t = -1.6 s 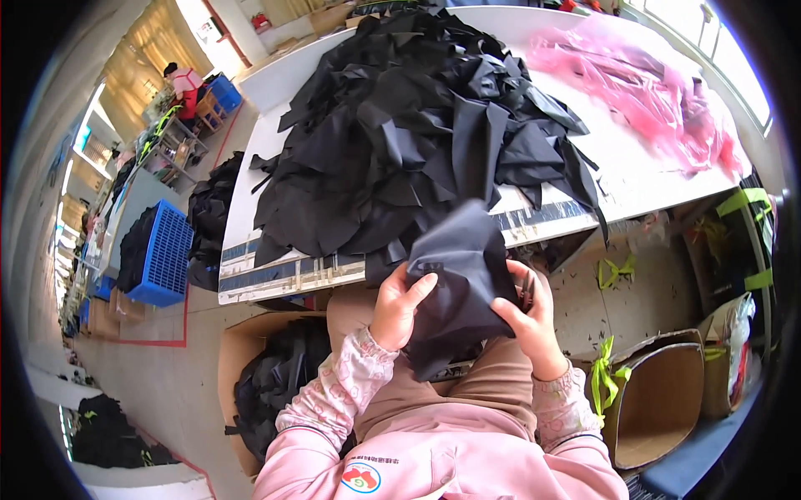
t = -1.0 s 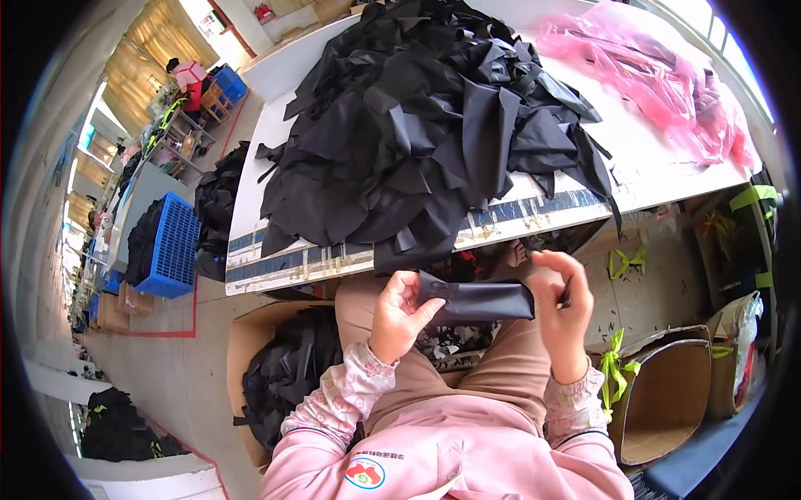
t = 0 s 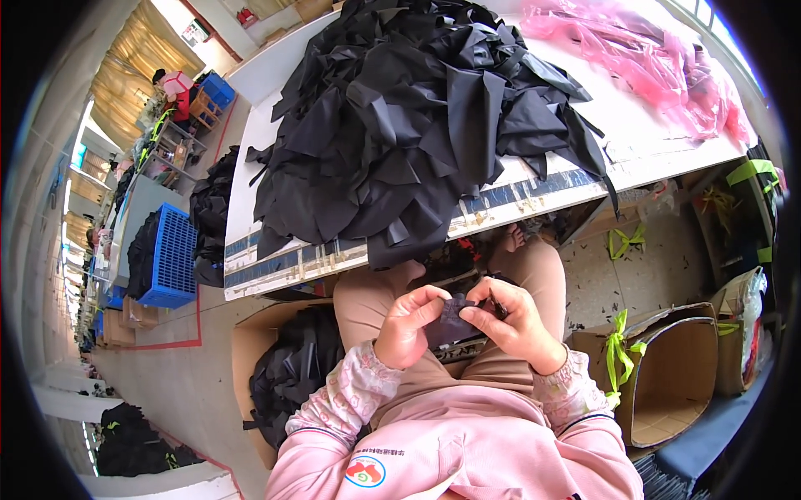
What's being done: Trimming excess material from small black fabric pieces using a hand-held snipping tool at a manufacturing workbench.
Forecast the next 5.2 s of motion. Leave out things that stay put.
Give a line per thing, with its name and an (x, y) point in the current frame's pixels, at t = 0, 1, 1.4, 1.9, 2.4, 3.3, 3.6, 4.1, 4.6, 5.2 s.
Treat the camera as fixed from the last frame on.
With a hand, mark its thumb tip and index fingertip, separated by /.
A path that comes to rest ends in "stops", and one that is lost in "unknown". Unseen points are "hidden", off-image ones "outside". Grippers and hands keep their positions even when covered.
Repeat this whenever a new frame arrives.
metal thread snips: (496, 306) (488, 294) (465, 317) (454, 320) (457, 320) (462, 324) (465, 322) (472, 320) (467, 329) (476, 340)
black fabric piece: (453, 320) (457, 332) (443, 291) (444, 285) (445, 288) (446, 290) (448, 291) (458, 324) (455, 339) (460, 361)
left hand: (443, 309)/(449, 304) (449, 330)/(449, 320) (433, 309)/(430, 303) (440, 319)/(437, 311) (444, 322)/(438, 316) (445, 327)/(440, 318) (446, 331)/(442, 321) (439, 336)/(440, 328) (445, 348)/(450, 340) (436, 357)/(440, 351)
right hand: (466, 315)/(476, 309) (465, 305)/(473, 284) (458, 333)/(463, 332) (444, 337)/(461, 329) (447, 336)/(459, 325) (448, 336)/(466, 329) (451, 334)/(470, 332) (466, 343)/(489, 337) (465, 350)/(490, 337) (477, 362)/(496, 346)

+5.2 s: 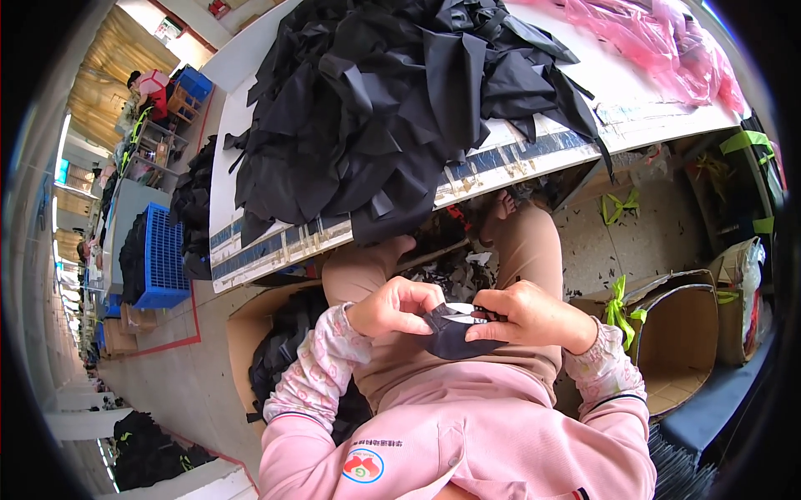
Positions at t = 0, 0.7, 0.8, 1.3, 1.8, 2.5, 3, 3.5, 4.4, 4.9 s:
metal thread snips: (471, 314) (461, 335) (463, 335) (461, 337) (467, 309) (466, 299) (462, 301) (489, 277) (475, 272) (469, 278)
black fabric piece: (456, 337) (450, 365) (450, 365) (450, 368) (462, 287) (463, 282) (464, 284) (457, 293) hidden hidden
left hand: (429, 335)/(433, 328) (425, 352)/(428, 348) (426, 353)/(428, 349) (430, 356)/(431, 351) (437, 302)/(444, 294) (441, 304)/(444, 298) (442, 309)/(448, 300) (440, 305)/(446, 294) (318, 386)/(310, 381) (315, 217)/(304, 213)
right hand: (473, 338)/(492, 319) (470, 355)/(486, 331) (471, 354)/(487, 330) (469, 357)/(481, 334) (463, 328)/(489, 311) (465, 323)/(489, 308) (461, 325)/(485, 307) (477, 303)/(499, 294) (467, 287)/(484, 277) (466, 292)/(478, 277)

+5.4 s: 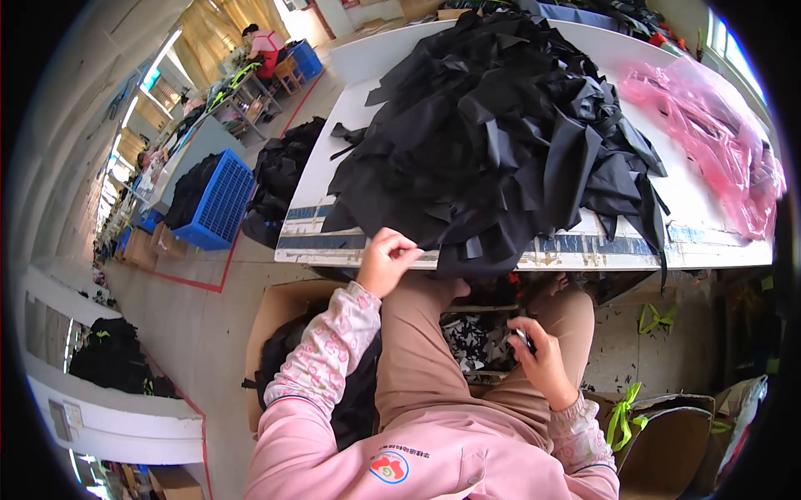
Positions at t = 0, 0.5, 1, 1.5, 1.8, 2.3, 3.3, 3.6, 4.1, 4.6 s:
metal thread snips: (522, 339) (488, 319) hidden hidden hidden hidden hidden (488, 134) (546, 230) (590, 309)
black fabric piece: hidden (454, 300) (506, 246) (501, 214) (527, 191) (460, 168) (718, 53) (522, 282) (494, 244) (529, 303)
left hand: (421, 255)/(414, 253) (464, 349)/(458, 340) (386, 381)/(373, 351) (344, 407)/(319, 387) (342, 402)/(331, 395) (318, 414)/(306, 400) (438, 205)/(431, 160) (469, 327)/(510, 244) (464, 283)/(466, 268) (483, 301)/(502, 304)
right hand: (511, 341)/(516, 323) (492, 325)/(464, 293) (553, 223)/(549, 224) (530, 188)/(538, 206) (544, 171)/(540, 177) (478, 142)/(491, 155) unknown

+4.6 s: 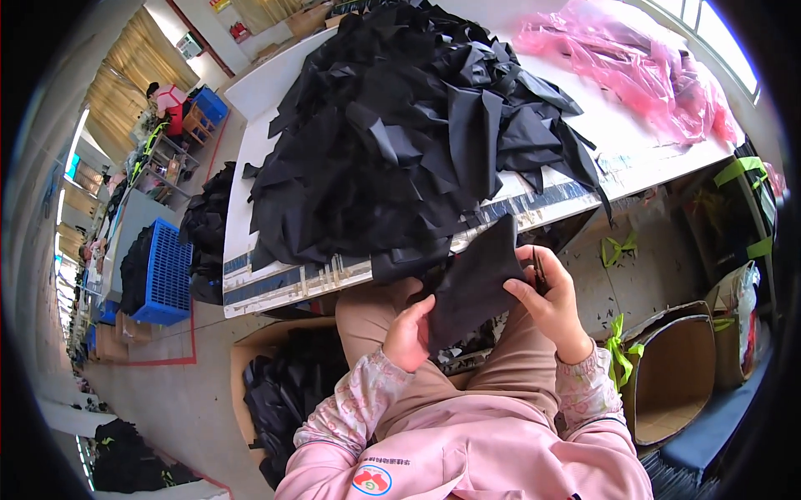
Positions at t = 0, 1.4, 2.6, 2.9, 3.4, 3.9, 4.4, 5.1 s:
metal thread snips: (539, 272) (484, 303) (478, 293) (485, 296) (453, 330) (452, 323) (456, 325) (473, 334)
black fabric piece: (476, 285) (474, 307) (470, 342) (453, 312) (451, 301) (456, 301) (459, 303) (455, 330)
left hand: (430, 297)/(450, 293) (440, 312)/(441, 300) (454, 341)/(454, 333) (435, 324)/(434, 316) (434, 323)/(432, 317) (438, 327)/(439, 321) (441, 331)/(440, 324) (443, 342)/(447, 333)
right hand: (511, 286)/(518, 255) (470, 317)/(475, 308) (458, 322)/(455, 308) (476, 312)/(480, 303) (443, 347)/(455, 342) (445, 343)/(459, 335) (447, 342)/(461, 344) (467, 352)/(490, 342)

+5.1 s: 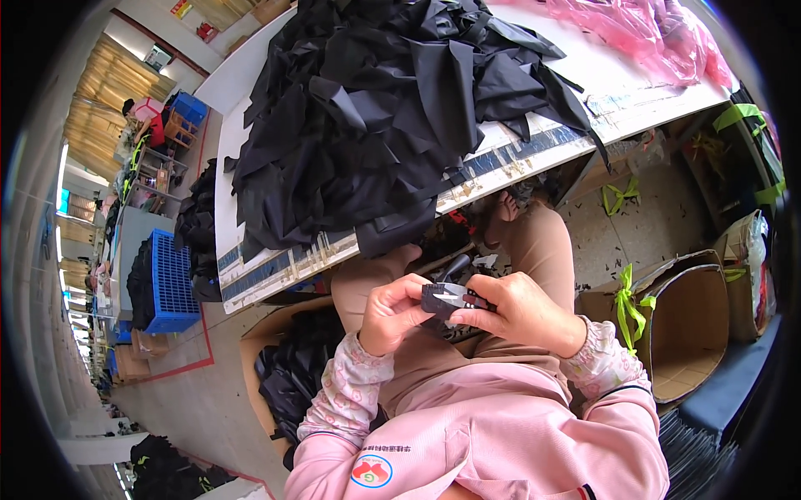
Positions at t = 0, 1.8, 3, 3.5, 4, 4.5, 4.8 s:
metal thread snips: (463, 301) (467, 332) (464, 299) (461, 301) (487, 267) (644, 405) (636, 488)
black fabric piece: (444, 297) (464, 355) (448, 285) (448, 289) (421, 314) hidden hidden
left hand: (433, 312)/(436, 302) (437, 352)/(447, 349) (440, 303)/(444, 290) (444, 305)/(449, 298) (400, 311)/(397, 304) (352, 395)/(341, 396) (282, 225)/(257, 222)
right hand: (457, 322)/(484, 307) (475, 351)/(492, 327) (463, 321)/(486, 302) (457, 322)/(485, 304) (481, 287)/(503, 280) (604, 455)/(563, 493) outside

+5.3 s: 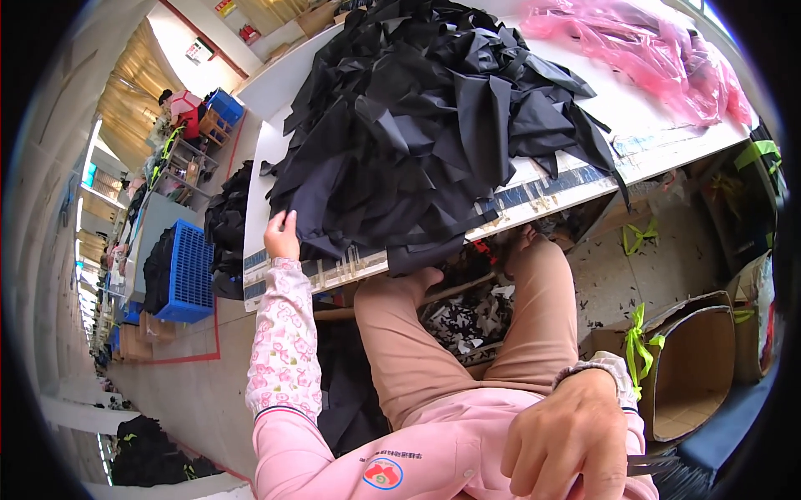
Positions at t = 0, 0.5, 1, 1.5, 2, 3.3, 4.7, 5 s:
metal thread snips: (646, 465) (591, 352) (556, 301) (551, 305) (563, 282) (502, 302) (507, 277) (480, 317)
black fabric piece: (313, 210) (460, 255) (512, 282) (483, 289) (496, 287) (472, 307) (475, 297) (474, 282)
left hand: (291, 214)/(286, 213) (464, 326)/(472, 309) (457, 300)/(463, 282) (455, 303)/(455, 289) (460, 308)/(443, 267) (455, 310)/(458, 306) stops
right hand: outside (480, 277)/(483, 258) (529, 305)/(515, 297) (525, 312)/(513, 300) (530, 286)/(531, 266) (482, 311)/(490, 301) (497, 296)/(505, 280) (476, 329)/(477, 340)

